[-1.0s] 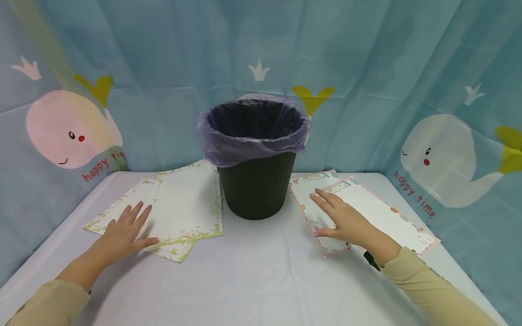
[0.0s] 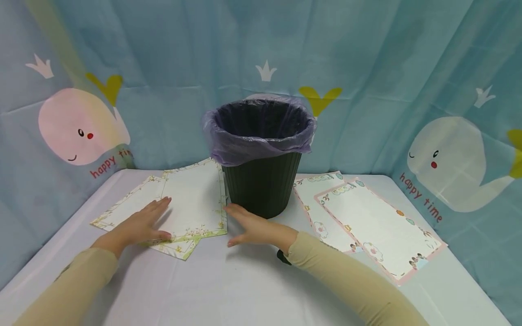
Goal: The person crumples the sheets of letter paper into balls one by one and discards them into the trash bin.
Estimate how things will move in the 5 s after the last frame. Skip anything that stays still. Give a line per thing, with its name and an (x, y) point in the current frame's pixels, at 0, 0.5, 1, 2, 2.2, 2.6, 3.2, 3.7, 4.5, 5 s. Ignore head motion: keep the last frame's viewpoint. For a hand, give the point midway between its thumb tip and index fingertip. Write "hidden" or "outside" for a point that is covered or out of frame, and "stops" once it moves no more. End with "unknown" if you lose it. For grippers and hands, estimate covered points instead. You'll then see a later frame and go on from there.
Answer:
green-bordered letter paper: (194, 201) (194, 201) (192, 200) (188, 193) (186, 201) (192, 209) (201, 211) (212, 218) (231, 213) (238, 210)
left hand: (164, 220) (171, 219) (169, 220) (168, 210) (163, 211) (171, 211) (188, 203) (203, 205) (215, 205) (221, 207)
right hand: (219, 228) (194, 218) (193, 223) (195, 206) (190, 206) (187, 206) (201, 216) (207, 219) (235, 200) (240, 200)

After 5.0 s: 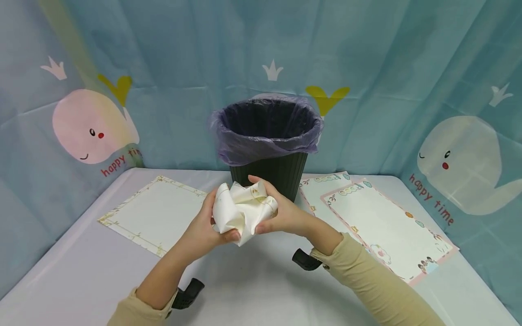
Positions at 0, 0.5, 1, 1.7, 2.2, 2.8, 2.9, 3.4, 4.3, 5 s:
green-bordered letter paper: (243, 210) (251, 209) (252, 204) (260, 196) (262, 196) (257, 199) (257, 199) (263, 189) (265, 190) (267, 191)
left hand: (226, 207) (240, 211) (242, 209) (244, 191) (244, 191) (238, 182) (238, 182) (247, 184) (250, 189) (254, 180)
right hand: (245, 200) (250, 205) (250, 211) (258, 198) (260, 182) (250, 190) (251, 192) (270, 175) (265, 187) (264, 186)

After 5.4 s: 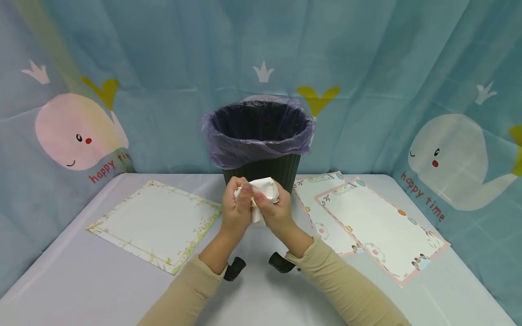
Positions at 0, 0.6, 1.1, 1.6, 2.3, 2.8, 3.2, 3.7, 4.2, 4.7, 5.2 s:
green-bordered letter paper: (259, 195) (252, 190) (258, 193) (259, 193) (263, 186) (263, 185) (265, 190) (261, 196) (263, 199) (264, 205) (265, 205)
left hand: (244, 189) (242, 183) (247, 189) (242, 181) (246, 175) (251, 179) (253, 189) (254, 194) (258, 196) (256, 205) (254, 206)
right hand: (250, 191) (255, 188) (259, 192) (251, 190) (264, 184) (262, 193) (260, 197) (261, 204) (264, 202) (265, 206) (262, 208)

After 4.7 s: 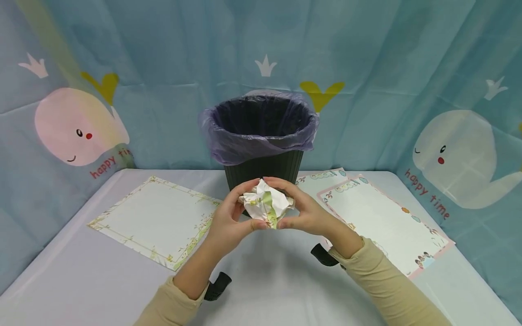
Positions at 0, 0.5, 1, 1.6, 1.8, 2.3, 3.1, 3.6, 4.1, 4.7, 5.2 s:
green-bordered letter paper: (266, 203) (267, 203) (274, 207) (273, 213) (271, 215) (271, 209) (274, 211) (274, 194) (272, 203) (267, 216) (264, 190)
left hand: (257, 202) (256, 203) (258, 207) (261, 214) (258, 217) (261, 212) (264, 205) (258, 187) (260, 196) (247, 201) (259, 188)
right hand: (267, 203) (264, 206) (269, 208) (270, 219) (267, 220) (268, 215) (270, 210) (272, 203) (261, 209) (257, 222) (263, 197)

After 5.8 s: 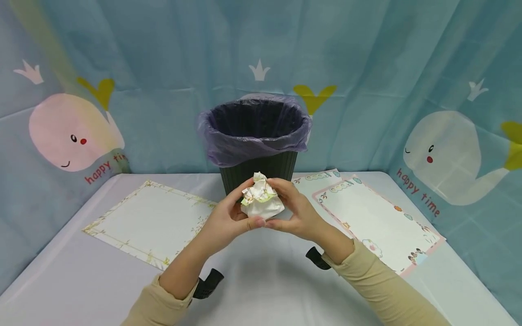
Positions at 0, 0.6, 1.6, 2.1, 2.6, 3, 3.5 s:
left hand: (254, 199) (256, 209) (246, 199) (253, 205) (256, 214) (233, 172) unknown
right hand: (262, 203) (264, 213) (258, 213) (264, 211) (270, 218) (276, 205) unknown

